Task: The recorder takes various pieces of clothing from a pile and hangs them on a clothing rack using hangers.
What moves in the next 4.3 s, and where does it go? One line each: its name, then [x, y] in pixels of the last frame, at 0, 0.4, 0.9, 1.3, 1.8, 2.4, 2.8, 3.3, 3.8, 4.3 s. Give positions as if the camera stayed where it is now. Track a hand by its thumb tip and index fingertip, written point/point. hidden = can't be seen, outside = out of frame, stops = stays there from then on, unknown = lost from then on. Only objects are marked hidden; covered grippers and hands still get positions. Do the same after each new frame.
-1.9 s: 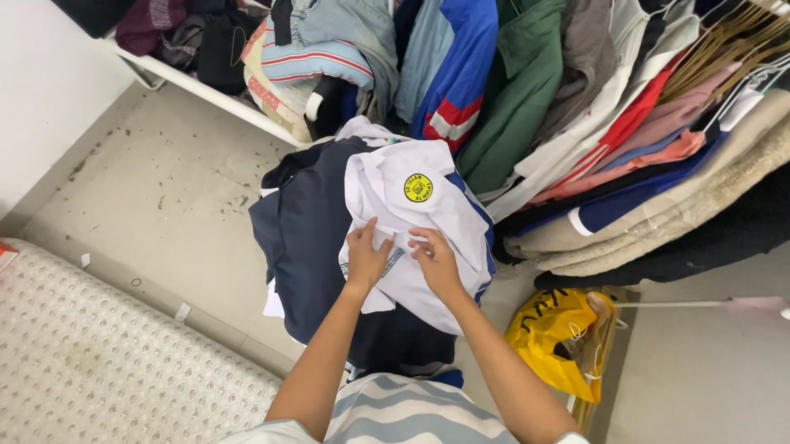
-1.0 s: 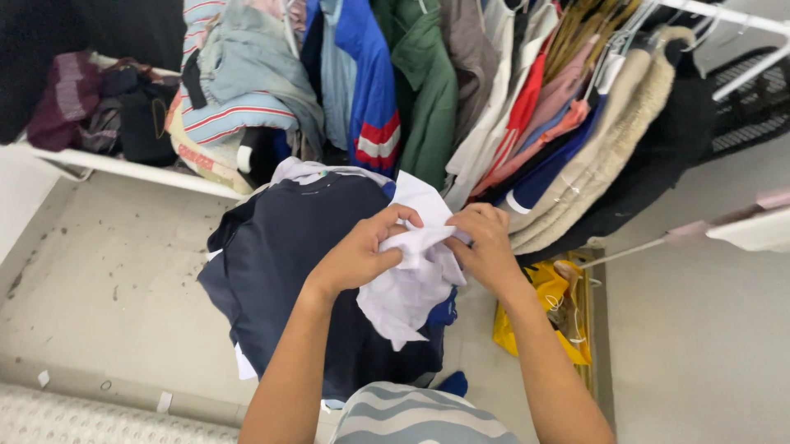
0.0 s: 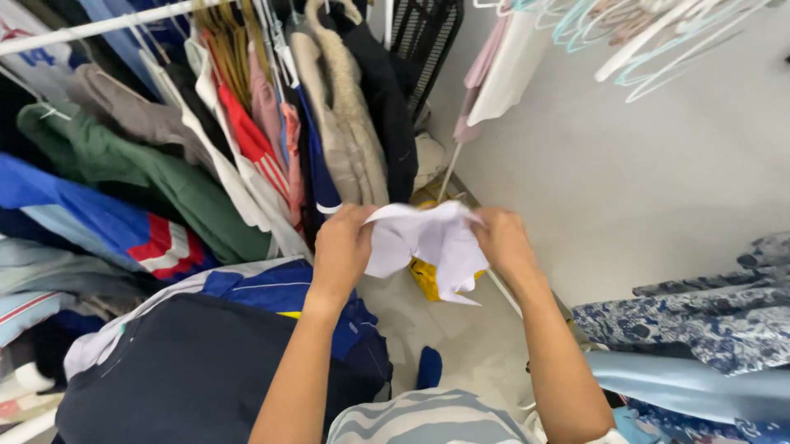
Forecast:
white collared shirt with yellow badge: [426, 241] [456, 255] [533, 243] [559, 211] [567, 190] [584, 193] [584, 209] [622, 221] [646, 216] [655, 206]
white plastic hanger: hidden hidden hidden hidden hidden [744, 44] [759, 50] [789, 85] outside [789, 88]
light blue wire hanger: hidden [711, 74] [711, 74] [711, 74] [711, 74] [727, 78] [745, 82] [771, 113] [778, 122] [773, 122]
left hand: [367, 218]/[375, 202] [440, 216]/[441, 198] [531, 188]/[536, 171] [555, 162]/[563, 145] [575, 156]/[587, 105] [588, 162]/[623, 119] [594, 177]/[632, 139] [652, 188]/[680, 168] [745, 147]/[731, 136] [739, 130]/[709, 144]
right hand: [484, 212]/[480, 200] [513, 229]/[512, 223] [574, 210]/[575, 198] [599, 189]/[603, 174] [649, 111]/[667, 96] [670, 98]/[683, 86] [711, 103]/[722, 84] [741, 136]/[788, 112] [711, 163]/[781, 138] [739, 151]/[766, 131]

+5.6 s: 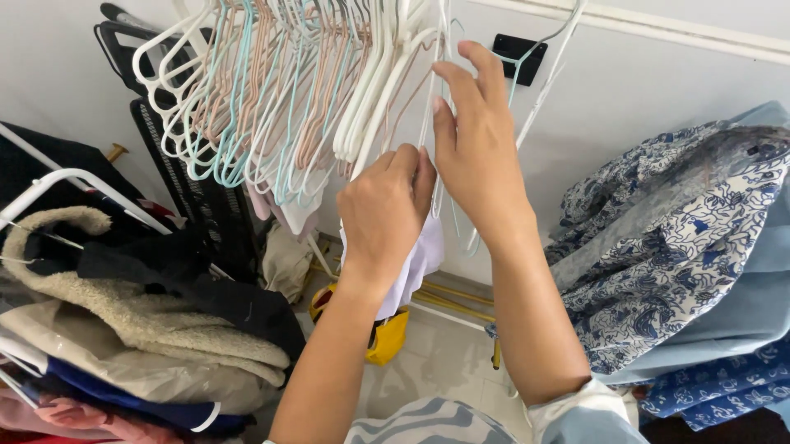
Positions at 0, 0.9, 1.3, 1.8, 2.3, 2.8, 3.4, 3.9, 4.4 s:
white collared shirt with yellow badge: [417, 265] [418, 253] [419, 254] [403, 254] [365, 300] outside outside outside outside
white plastic hanger: [428, 111] [429, 83] [428, 84] [409, 68] [370, 112] [314, 243] [289, 340] [246, 440] [226, 436]
light blue wire hanger: [509, 105] [464, 197] [465, 197] [466, 185] [488, 128] stops
white wire hanger: [525, 130] [521, 115] [477, 197] outside stops
left hand: [427, 154]/[413, 175] [427, 157]/[414, 180] [424, 165]/[413, 185] [396, 142]/[384, 166] [345, 230]/[334, 247] [294, 394]/[266, 397] outside outside outside
right hand: [441, 104]/[440, 69] [443, 47]/[444, 46] [463, 37]/[464, 48] [467, 82]/[474, 68] [389, 190]/[393, 157] [301, 274]/[315, 223] [325, 404]/[320, 388] [310, 407]/[294, 404] [253, 418]/[237, 409]

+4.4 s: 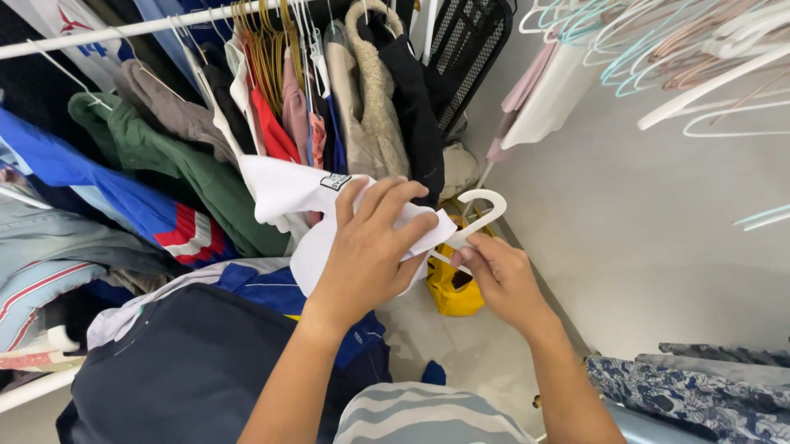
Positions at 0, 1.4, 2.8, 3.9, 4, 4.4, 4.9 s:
white collared shirt with yellow badge: [339, 222] [433, 233] [464, 247] [464, 263] [472, 269] [521, 309] outside
white plastic hanger: [444, 244] [423, 195] [482, 207] [480, 226] [489, 230] [550, 278] [733, 413]
left hand: [422, 249]/[432, 221] [402, 196]/[388, 180] [442, 234]/[440, 226] [390, 202]/[387, 204] [403, 205]/[399, 207] [473, 239]/[466, 205] outside/[678, 343]
right hand: [466, 251]/[461, 236] [497, 248]/[497, 234] [502, 189]/[499, 191] [543, 259]/[538, 253] [556, 270]/[548, 264] [600, 346]/[588, 341] outside

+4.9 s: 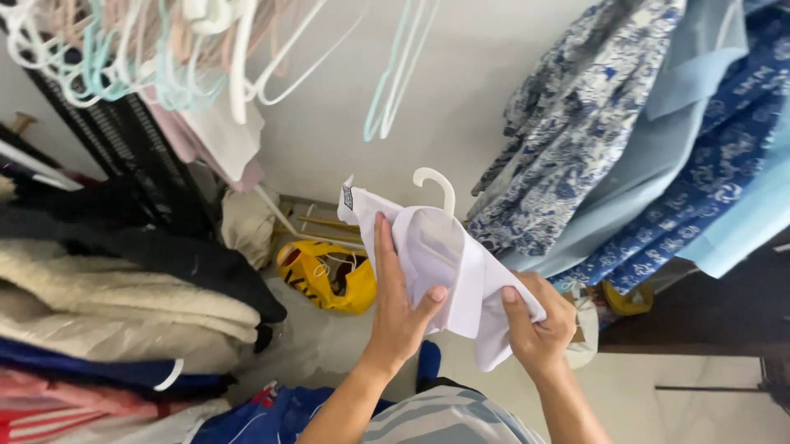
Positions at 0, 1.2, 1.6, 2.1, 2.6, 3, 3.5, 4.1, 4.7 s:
white collared shirt with yellow badge: [442, 274] [580, 58] [571, 69] [600, 78] [614, 91] [613, 98] [628, 99] [623, 88] [654, 80]
white plastic hanger: [438, 228] outside outside outside outside outside outside outside outside
blue and white patterned shirt: [574, 136] [574, 136] [574, 136] [574, 136] [574, 136] [574, 136] [574, 136] [559, 127] hidden
grey-blue collared shirt: [642, 160] [642, 160] [642, 160] [642, 160] [642, 160] [642, 160] [642, 160] [656, 103] [669, 99]
navy shirt with white print: [697, 179] [697, 179] [697, 179] [697, 179] [697, 179] [697, 179] [697, 179] [697, 179] [702, 142]
left hand: [441, 291]/[381, 219] [587, 33]/outside [575, 46]/[561, 13] [605, 55]/[596, 23] [634, 89]/[608, 34] [665, 117]/[625, 48] [684, 107]/[646, 44] [695, 62]/outside [732, 76]/[713, 10]
right hand: [507, 284]/[506, 275] [591, 95]/[618, 61] [582, 94]/[597, 61] [601, 118]/[631, 80] [585, 200]/[641, 165] [586, 223]/[638, 197] [595, 217]/[638, 188] [638, 159]/[686, 111] [644, 170]/[706, 121]

